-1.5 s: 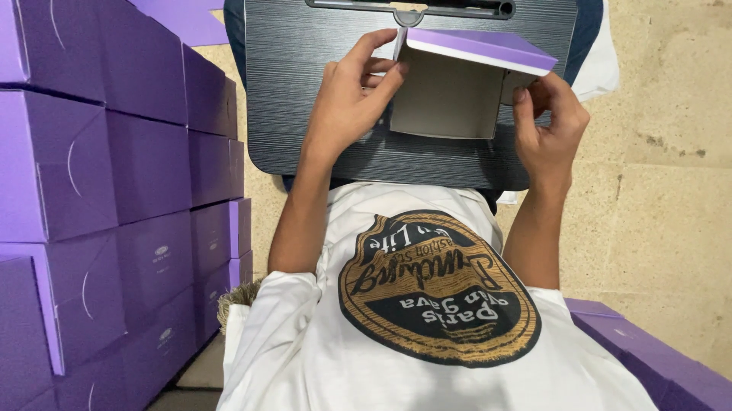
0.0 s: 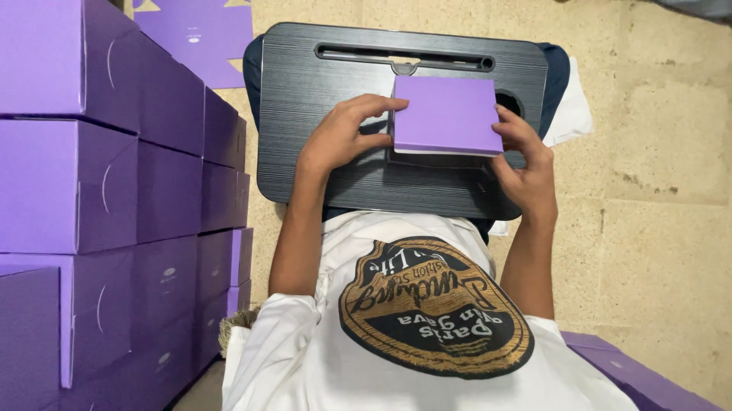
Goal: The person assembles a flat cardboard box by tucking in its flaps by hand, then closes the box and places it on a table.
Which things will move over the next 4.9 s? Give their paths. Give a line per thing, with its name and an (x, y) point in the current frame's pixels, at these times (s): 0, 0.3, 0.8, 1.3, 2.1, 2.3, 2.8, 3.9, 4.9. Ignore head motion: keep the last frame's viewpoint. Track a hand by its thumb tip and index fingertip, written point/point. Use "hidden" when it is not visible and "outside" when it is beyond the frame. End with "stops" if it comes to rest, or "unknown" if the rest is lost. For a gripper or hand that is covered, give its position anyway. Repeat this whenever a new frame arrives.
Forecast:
purple cardboard box: (446, 119) (443, 119) (444, 120) (443, 120) (446, 119) (446, 119) (444, 119) (450, 107) (488, 127)
left hand: (394, 144)/(408, 102) (390, 166)/(405, 110) (395, 160)/(409, 113) (394, 168)/(409, 118) (403, 162)/(408, 115) (403, 163)/(412, 108) (408, 162)/(410, 97) (417, 131)/(407, 70) (431, 165)/(530, 78)
right hand: (488, 148)/(494, 127) (483, 156)/(490, 132) (478, 167)/(482, 150) (475, 170)/(477, 151) (478, 167)/(481, 150) (479, 166)/(481, 149) (477, 155)/(493, 110) (482, 141)/(502, 105) (484, 175)/(527, 144)

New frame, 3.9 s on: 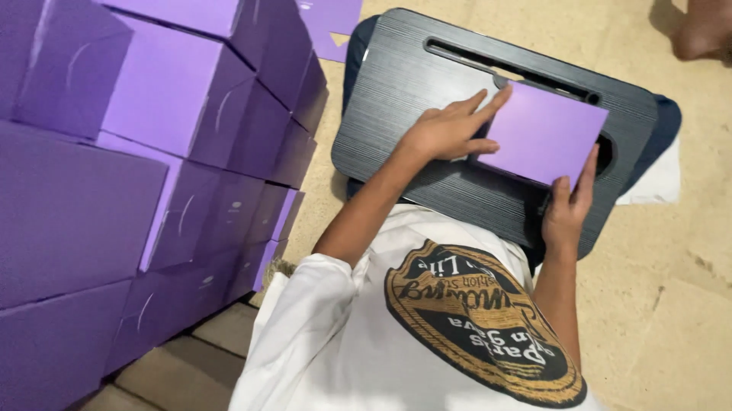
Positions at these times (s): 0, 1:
purple cardboard box: (542, 135) (588, 162)
left hand: (499, 148)/(510, 87) (514, 184)/(653, 125)
right hand: (566, 177)/(597, 147) (563, 209)/(625, 191)

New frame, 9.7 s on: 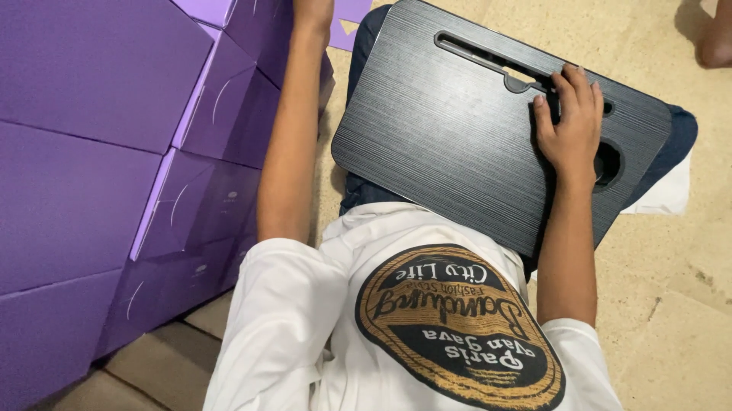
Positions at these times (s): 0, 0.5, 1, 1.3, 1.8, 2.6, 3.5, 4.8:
flat purple cardboard box blank: (345, 18) (345, 18) (345, 18) (345, 18) (345, 18) (345, 18) (345, 18) outside
right hand: (541, 96)/(553, 77) (544, 98)/(556, 78) (536, 119)/(548, 100) (511, 152)/(520, 130) (512, 154)/(522, 134) (513, 151)/(526, 133) (520, 157)/(532, 135) (523, 172)/(536, 152)

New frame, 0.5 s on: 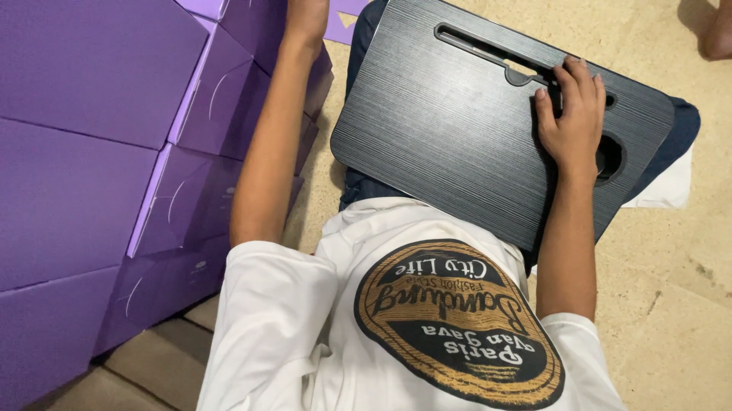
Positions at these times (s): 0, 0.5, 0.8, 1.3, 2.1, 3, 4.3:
flat purple cardboard box blank: (342, 16) (342, 16) (342, 16) (342, 16) (342, 16) (342, 16) outside
right hand: (543, 89)/(555, 69) (535, 111)/(547, 91) (509, 145)/(519, 122) (511, 146)/(521, 127) (512, 143)/(525, 125) (519, 150)/(531, 127) (522, 165)/(535, 144)

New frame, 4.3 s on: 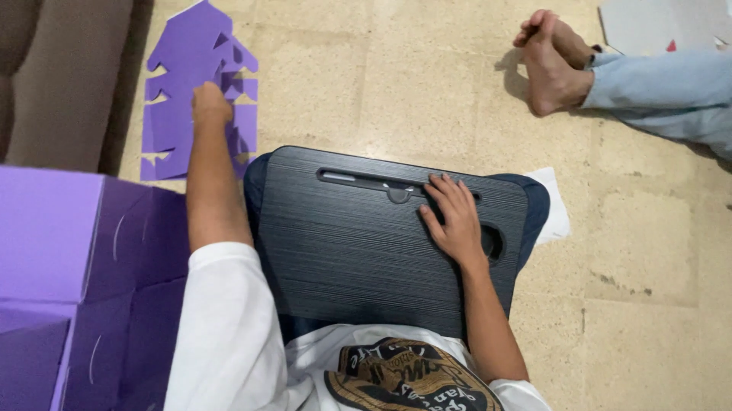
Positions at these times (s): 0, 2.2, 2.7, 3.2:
flat purple cardboard box blank: (194, 97) (163, 27) outside hidden
left hand: (223, 108)/(217, 101) (120, 63)/(112, 53) outside unknown
right hand: (420, 207)/(424, 187) (420, 191)/(423, 171) (416, 180)/(420, 161) (403, 187)/(406, 171)

